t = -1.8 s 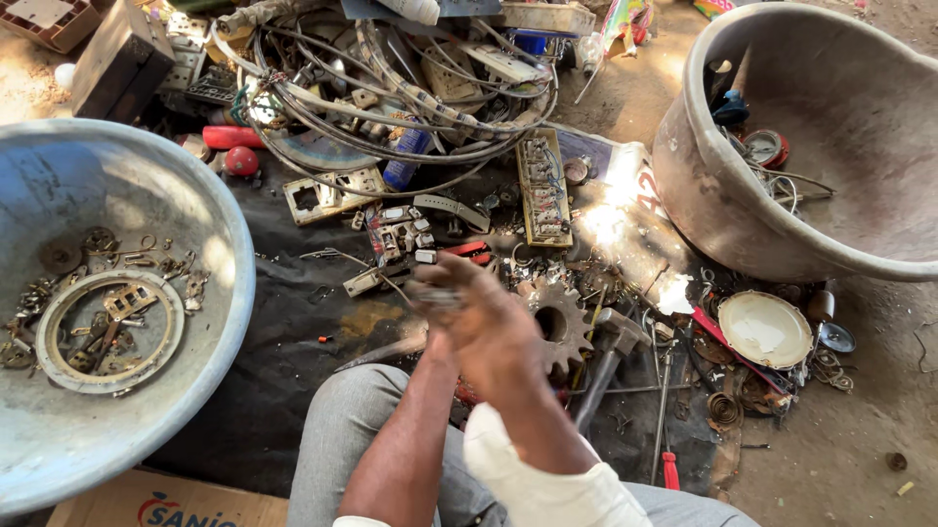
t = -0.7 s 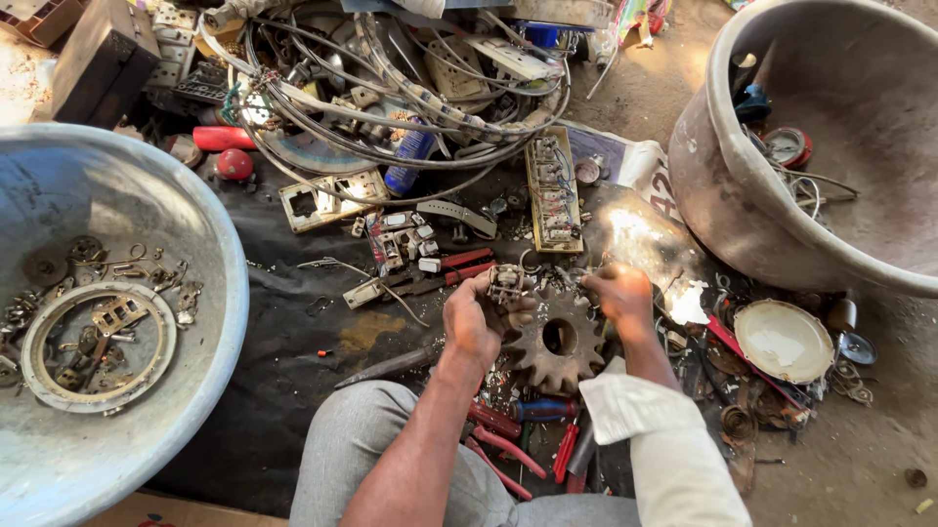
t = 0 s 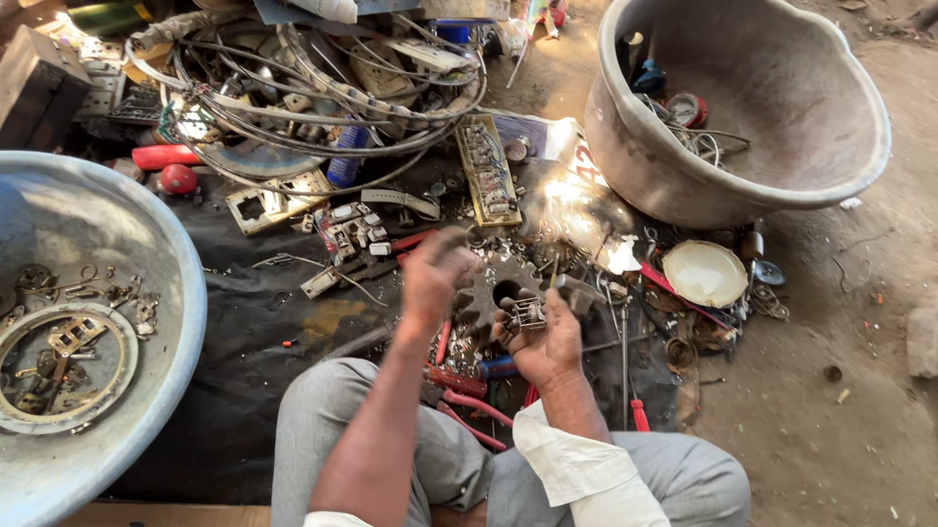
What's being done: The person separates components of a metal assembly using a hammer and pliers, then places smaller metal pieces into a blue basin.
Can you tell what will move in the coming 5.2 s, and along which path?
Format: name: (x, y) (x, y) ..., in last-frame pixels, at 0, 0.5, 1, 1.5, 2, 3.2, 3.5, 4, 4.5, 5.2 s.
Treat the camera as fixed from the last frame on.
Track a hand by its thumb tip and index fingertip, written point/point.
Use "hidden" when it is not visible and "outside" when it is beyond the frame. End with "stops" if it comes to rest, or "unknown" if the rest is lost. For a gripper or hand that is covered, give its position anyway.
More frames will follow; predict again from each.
small metal switch assembly: (526, 312) (541, 363) hidden hidden hidden hidden hidden hidden hidden hidden
red-handled pliers: (444, 334) (430, 332) (435, 335) (434, 311) stops
left hand: (468, 261)/(466, 236) (427, 259)/(428, 251) (433, 258)/(435, 252) (460, 275)/(462, 275) (219, 268)/(206, 257) (28, 372)/(27, 360) (24, 363)/outside (47, 402)/(30, 423) (127, 308)/(132, 295) (128, 278)/(141, 274)
right hand: (556, 288)/(526, 287) (560, 345)/(528, 332) (792, 323)/(741, 292) (548, 358)/(569, 326) (503, 359)/(505, 336) (505, 340)/(504, 326) (500, 336)/(500, 322) (496, 330)/(498, 321) (499, 335)/(497, 324) (499, 325)/(497, 316)

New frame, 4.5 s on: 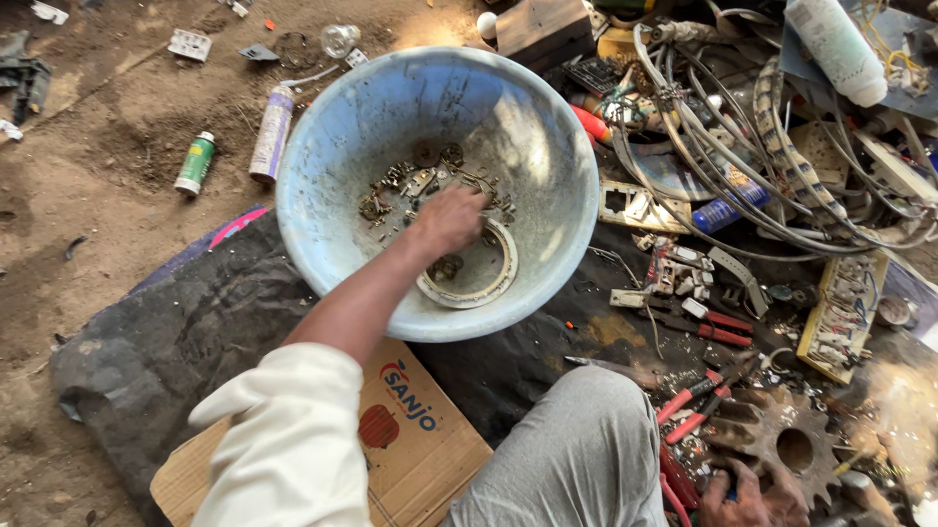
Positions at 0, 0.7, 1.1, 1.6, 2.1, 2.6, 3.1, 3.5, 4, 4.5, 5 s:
flat metal ring: (467, 262) (467, 262) (467, 262) (467, 262) (467, 262) (377, 205) (446, 248) (446, 248) (474, 252) (450, 236) (450, 236)
left hand: (473, 215)/(480, 207) (487, 195)/(493, 196) (463, 211)/(459, 219) (486, 210)/(489, 205) (426, 232)/(402, 225) (334, 183)/(324, 180) (403, 189)/(399, 194) (375, 170)/(380, 168) (431, 241)/(427, 235) (349, 195)/(357, 192) (349, 188)/(348, 200)

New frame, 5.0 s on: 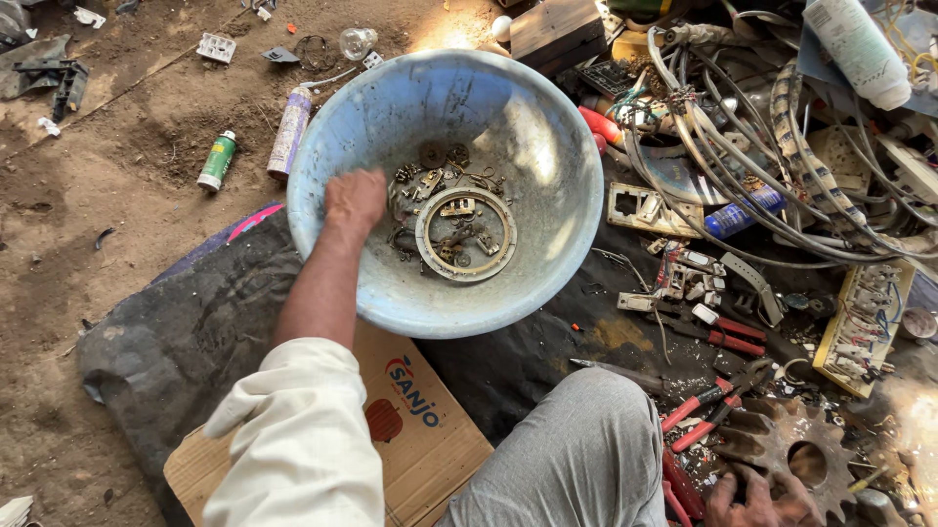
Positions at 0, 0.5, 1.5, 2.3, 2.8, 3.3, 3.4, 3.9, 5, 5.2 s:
flat metal ring: (466, 234) (466, 225) (408, 141) stops
small dark metal piece: hidden hidden hidden (480, 218) (710, 393) hidden hidden hidden hidden hidden
left hand: (368, 184)/(366, 196) (438, 201)/(421, 203) (393, 191)/(378, 200) (470, 190)/(495, 205) (702, 364)/(718, 403) (695, 333)/(692, 354) (700, 330)/(693, 355) (724, 336)/(722, 355) (747, 347)/(746, 364) (747, 348)/(744, 364)
right hand: (730, 478)/(738, 469) (730, 476)/(738, 471) (731, 474)/(739, 467) (730, 481)/(738, 471) (752, 483)/(736, 462) outside outside (825, 391)/(837, 388) outside outside

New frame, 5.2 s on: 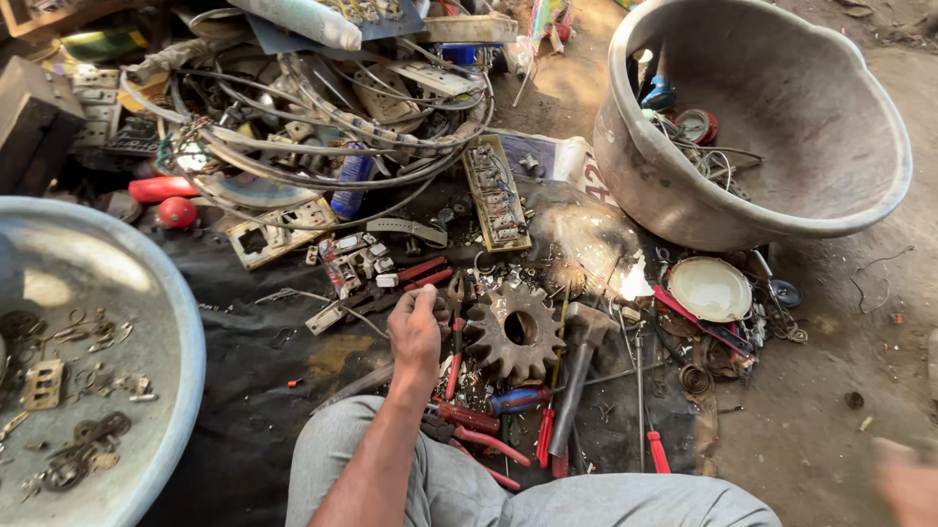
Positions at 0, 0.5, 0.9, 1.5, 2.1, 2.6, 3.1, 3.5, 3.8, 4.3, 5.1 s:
steel-handled hammer: (576, 369) (576, 369) (580, 370) (585, 372) (584, 361) (542, 334) (542, 334) (533, 323) (574, 367) (571, 382) (571, 385)
long yellowish switchboard: (495, 195) (495, 187) (495, 222) (488, 336) (482, 348) (474, 354) (471, 357) (472, 348) (472, 335) outside hidden
left hand: (429, 288)/(439, 298) (425, 288)/(435, 296) (443, 285)/(451, 291) (476, 320)/(473, 314) (481, 343)/(467, 320) (456, 343)/(454, 319) (458, 335)/(457, 322) (458, 342)/(455, 332) (458, 330)/(460, 324) outside (252, 468)/(235, 446)
right hand: (800, 447)/(832, 446) (491, 244)/(520, 212) (512, 268)/(551, 233) (566, 390)/(595, 372) (578, 356)/(573, 363) (545, 370)/(562, 326) (553, 374)/(567, 336) (545, 364)/(552, 339) (570, 386)/(566, 385) (563, 375)/(559, 380) (547, 394)/(550, 397)

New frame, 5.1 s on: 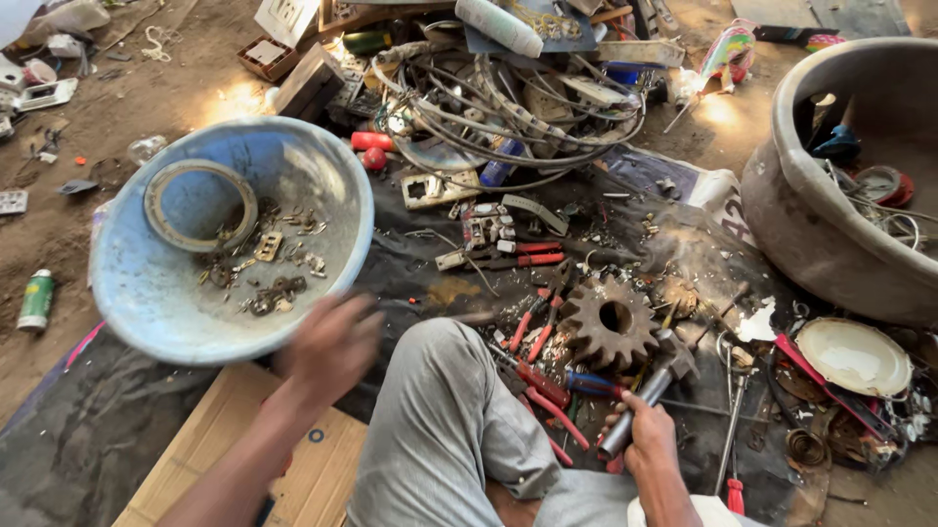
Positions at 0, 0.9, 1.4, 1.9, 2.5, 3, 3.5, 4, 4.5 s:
steel-handled hammer: (652, 388) (643, 389) (649, 390) (645, 386) (642, 380) (642, 382) (642, 386) (638, 383) (636, 377)
white switch plate with cutouts: (440, 187) (444, 224) (509, 249) (439, 229) stops
cluster of white ceramic switches: (488, 227) (488, 227) (488, 227) (488, 227) (495, 205) (440, 207) (435, 224) (481, 213) (541, 198)
left hand: (381, 318)/(377, 298) (411, 224)/(414, 222) (459, 235)/(459, 232) (413, 238)/(408, 233) (500, 209)/(502, 206) (417, 191)/(418, 181) (401, 199)/(412, 202) (452, 242)/(448, 233) (551, 239)/(529, 236)
right hand: (625, 392)/(628, 398) (617, 392)/(624, 396) (622, 391)/(624, 397) (618, 388)/(623, 393) (614, 384)/(620, 391) (613, 386)/(619, 392) (612, 386)/(618, 392) (611, 385)/(618, 391) (607, 380)/(612, 387)

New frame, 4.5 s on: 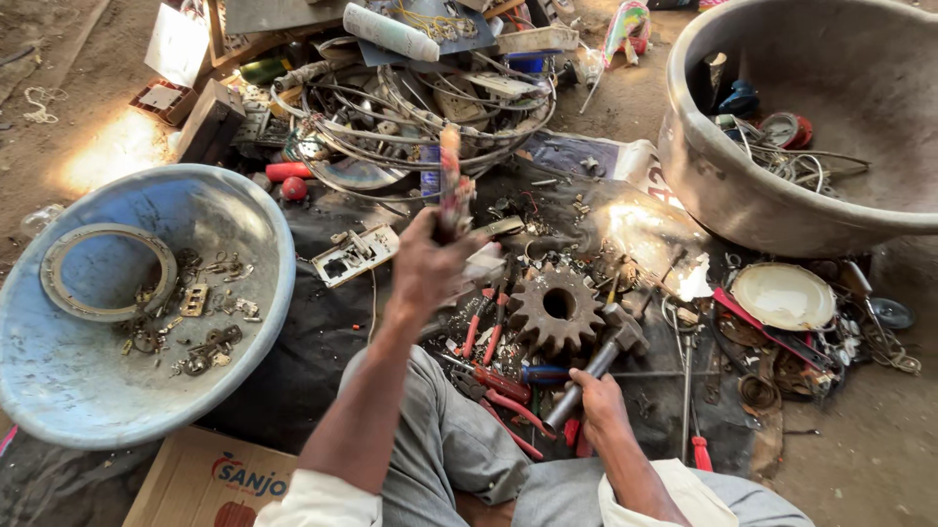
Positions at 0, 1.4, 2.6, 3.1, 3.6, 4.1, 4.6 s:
steel-handled hammer: (601, 362) (624, 318) (580, 303) (609, 337) (616, 362) stops
cluster of white ceramic switches: (462, 205) (546, 281) (550, 284) (550, 284) (550, 284) (550, 284) (527, 274)
brown wooden strip: (448, 176) (509, 281) (507, 285) (478, 255) (490, 258) hidden hidden
left hand: (479, 244)/(457, 244) (494, 326)/(493, 319) (485, 326)/(484, 321) (472, 297)/(472, 295) (486, 294)/(493, 302) (468, 274)/(453, 263) (519, 259)/(515, 254)
right hand: (574, 370)/(580, 375) (590, 352)/(607, 341) (567, 342)/(583, 313) (601, 342)/(597, 342) (603, 358)/(601, 364) (602, 355)/(599, 362) (597, 351)/(599, 357)

